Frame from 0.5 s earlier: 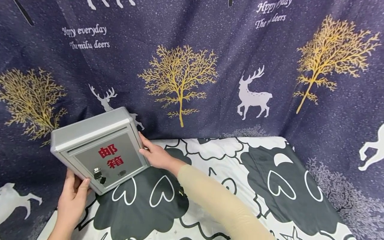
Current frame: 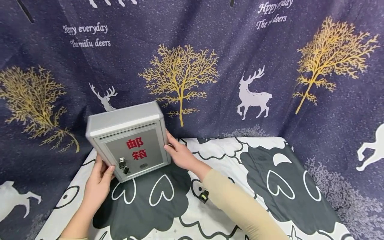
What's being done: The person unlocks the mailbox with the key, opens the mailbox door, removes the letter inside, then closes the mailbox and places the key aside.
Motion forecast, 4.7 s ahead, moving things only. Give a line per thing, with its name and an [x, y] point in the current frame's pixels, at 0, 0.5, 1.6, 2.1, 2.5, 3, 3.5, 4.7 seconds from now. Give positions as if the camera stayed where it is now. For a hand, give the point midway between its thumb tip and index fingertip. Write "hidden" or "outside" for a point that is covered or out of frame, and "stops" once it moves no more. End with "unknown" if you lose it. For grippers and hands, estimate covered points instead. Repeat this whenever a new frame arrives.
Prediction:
silver metal mailbox: [130, 141] [163, 137] [198, 137] [201, 138] stops
black-headed keys: [124, 167] [124, 167] [124, 167] [124, 167] [124, 167] [124, 167] [124, 167] [185, 153]
left hand: [105, 157] [137, 150] [170, 145] stops
right hand: [163, 137] [194, 139] [225, 143] [227, 143] [226, 143] [221, 143] [186, 156] [185, 159]

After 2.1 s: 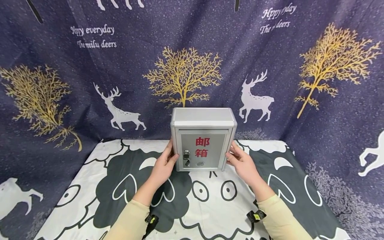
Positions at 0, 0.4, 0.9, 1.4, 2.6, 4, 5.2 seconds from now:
black-headed keys: [187, 159] [187, 159] [187, 159] [187, 159] [187, 154] [199, 180] [231, 194]
right hand: [228, 146] [227, 145] [223, 145] [188, 157] [186, 161] [201, 182] [233, 191]

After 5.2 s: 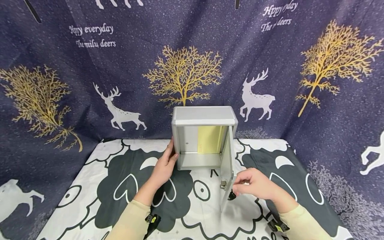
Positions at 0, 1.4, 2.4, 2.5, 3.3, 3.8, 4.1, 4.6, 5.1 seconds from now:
black-headed keys: [232, 193] [247, 193] stops
left hand: [174, 146] [164, 143] [199, 142] [199, 140] [201, 139] [202, 140] [203, 140] [204, 140] [202, 148]
right hand: [234, 191] [246, 188] stops

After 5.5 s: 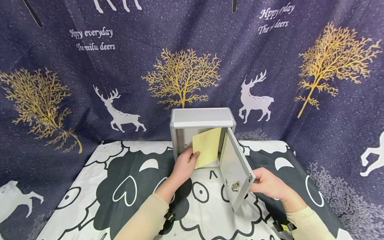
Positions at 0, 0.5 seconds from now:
yellow envelope: [206, 147] [200, 155]
left hand: [199, 152] [193, 160]

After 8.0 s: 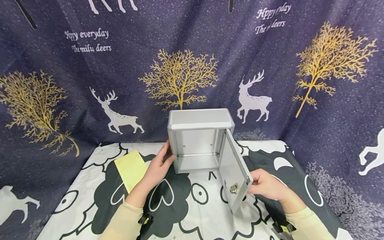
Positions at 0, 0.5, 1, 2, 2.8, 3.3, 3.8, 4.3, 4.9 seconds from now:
black-headed keys: [245, 197] [240, 197] [228, 197] [197, 183] [188, 169] [185, 164] [184, 162] stops
right hand: [243, 192] [239, 192] [228, 194] [197, 184] [186, 170] [183, 166] [182, 162] stops

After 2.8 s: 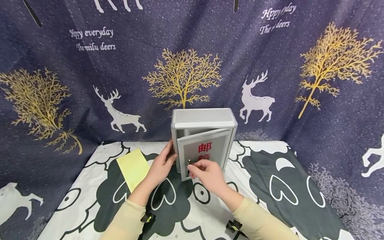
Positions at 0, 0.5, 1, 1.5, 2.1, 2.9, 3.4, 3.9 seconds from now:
black-headed keys: [190, 169] [188, 164] [186, 162] [186, 160] [187, 159] stops
right hand: [188, 170] [186, 165] [184, 161] stops

